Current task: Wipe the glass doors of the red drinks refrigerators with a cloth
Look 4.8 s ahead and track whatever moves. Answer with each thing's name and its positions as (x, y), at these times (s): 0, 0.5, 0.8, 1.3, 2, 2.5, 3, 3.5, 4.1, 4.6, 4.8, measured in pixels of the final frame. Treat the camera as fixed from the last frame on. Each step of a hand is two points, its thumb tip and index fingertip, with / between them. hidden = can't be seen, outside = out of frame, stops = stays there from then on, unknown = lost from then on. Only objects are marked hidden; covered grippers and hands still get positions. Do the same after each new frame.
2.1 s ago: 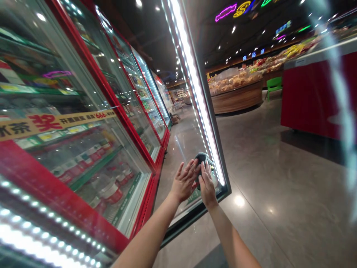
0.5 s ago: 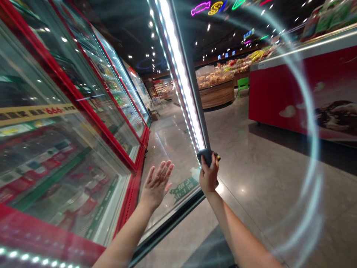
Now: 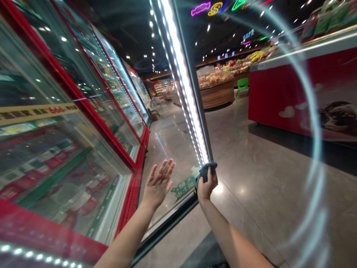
dark cleaning cloth: (205, 171) (194, 119) (186, 94) (165, 43) outside hidden hidden hidden hidden hidden hidden
red-framed glass refrigerator door: (95, 63) (56, 57) (32, 49) (22, 33) outside hidden hidden hidden hidden hidden hidden
left hand: (171, 181)/(174, 165) (168, 180)/(172, 166) (168, 150)/(169, 133) (150, 72)/(151, 37) outside unknown
right hand: (205, 176)/(210, 166) (197, 132)/(190, 118) (189, 109)/(182, 94) (170, 65)/(158, 42) outside unknown

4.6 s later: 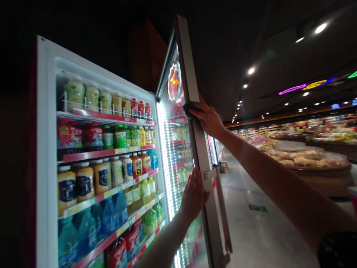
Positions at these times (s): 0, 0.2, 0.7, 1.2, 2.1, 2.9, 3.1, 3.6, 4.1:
dark cleaning cloth: (191, 109) (208, 150) (230, 219) (240, 204) (200, 220) (132, 210) (128, 190) (92, 168) (67, 141)
red-framed glass refrigerator door: (184, 192) (184, 183) (191, 177) (190, 179) (169, 210) (133, 211) (132, 208) (133, 198) (122, 183)
left hand: (208, 190)/(202, 174) (214, 189)/(207, 171) (222, 192)/(223, 174) (219, 187)/(226, 171) (192, 191)/(192, 175) (82, 211)/(89, 209) (68, 211)/(75, 207) (69, 194)/(66, 175) (69, 193)/(70, 173)
right hand: (198, 117)/(188, 111) (215, 157)/(203, 150) (233, 230)/(224, 218) (244, 216)/(238, 202) (200, 213)/(196, 202) (134, 213)/(133, 202) (131, 192)/(129, 184) (98, 171)/(89, 165) (52, 152)/(35, 145)

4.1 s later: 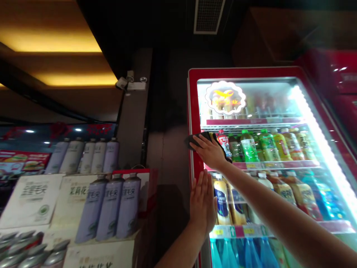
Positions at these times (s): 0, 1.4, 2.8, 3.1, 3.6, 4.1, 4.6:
dark cleaning cloth: (205, 139) (211, 117) (257, 109) (243, 116) (261, 115) (277, 108) (286, 107)
left hand: (212, 195)/(211, 174) (226, 163)/(225, 146) (238, 159)/(238, 144) (239, 160)/(238, 144) (251, 158)/(254, 143) (277, 165)/(279, 150) (276, 164)/(282, 149)
right hand: (197, 149)/(189, 142) (210, 124)/(201, 119) (254, 118)/(247, 110) (246, 126)/(235, 116) (265, 123)/(256, 118) (276, 117)/(268, 110) (285, 116)/(278, 108)

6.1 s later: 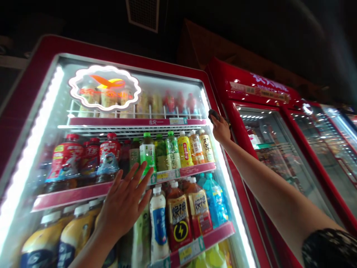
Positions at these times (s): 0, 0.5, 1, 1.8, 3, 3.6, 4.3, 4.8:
dark cleaning cloth: (214, 116) (215, 115) (216, 117) (215, 128) (174, 137) (176, 147) (164, 137) (150, 135)
left hand: (152, 192)/(154, 170) (149, 189)/(155, 171) (151, 190)/(156, 170) (149, 189)/(156, 170) (150, 192)/(155, 171) (151, 193)/(155, 172) (135, 209)/(142, 184) (83, 244)/(97, 213)
right hand: (214, 125)/(210, 116) (216, 125)/(213, 117) (217, 128)/(213, 120) (215, 139)/(210, 129) (178, 148)/(170, 140) (173, 153)/(166, 150) (162, 148)/(153, 143) (148, 147)/(138, 139)

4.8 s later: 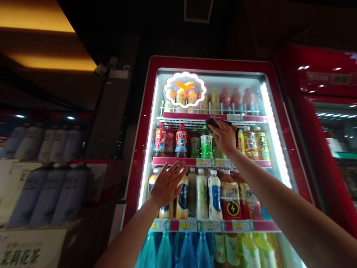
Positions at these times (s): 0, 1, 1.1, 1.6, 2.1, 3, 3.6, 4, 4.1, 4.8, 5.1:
dark cleaning cloth: (216, 124) (185, 126) (176, 127) (164, 129) (156, 126) (151, 132) (148, 145) (162, 145) (162, 138) (191, 134) (194, 133)
left hand: (181, 183)/(188, 169) (183, 187)/(188, 171) (183, 187)/(187, 171) (179, 190)/(186, 174) (158, 201)/(166, 185) (153, 199)/(160, 185) (153, 199)/(161, 183) (158, 199)/(164, 182) (158, 199)/(164, 182) stops
right hand: (213, 133)/(206, 126) (184, 136)/(177, 129) (176, 138)/(168, 132) (163, 139)/(154, 134) (155, 137)/(145, 131) (147, 145)/(136, 142) (147, 155)/(134, 155) (157, 155)/(149, 150) (160, 149)/(151, 144) (186, 143)/(181, 135) (193, 144)/(185, 137)

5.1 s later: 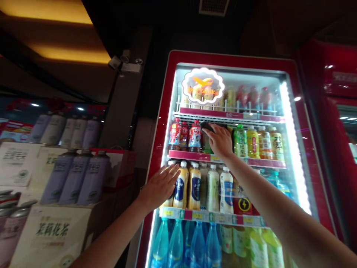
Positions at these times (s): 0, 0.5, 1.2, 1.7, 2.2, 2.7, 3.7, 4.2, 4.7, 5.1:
dark cleaning cloth: (212, 128) (232, 130) (239, 140) (257, 136) (266, 135) (275, 132) (308, 137) (310, 135) (304, 139) (303, 145)
left hand: (174, 185)/(182, 172) (201, 190)/(208, 175) (225, 193)/(230, 177) (226, 192)/(231, 175) (227, 191)/(234, 174) (228, 190)/(234, 174) (232, 190)/(239, 174) (232, 190)/(240, 175) (231, 189)/(237, 173) (229, 189)/(236, 174)
right hand: (210, 139)/(202, 132) (226, 141)/(220, 130) (236, 148)/(228, 137) (257, 143)/(247, 136) (263, 144)/(256, 133) (273, 143)/(266, 131) (303, 147)/(299, 137) (305, 145)/(299, 135) (298, 150)/(292, 140) (297, 156)/(289, 145)

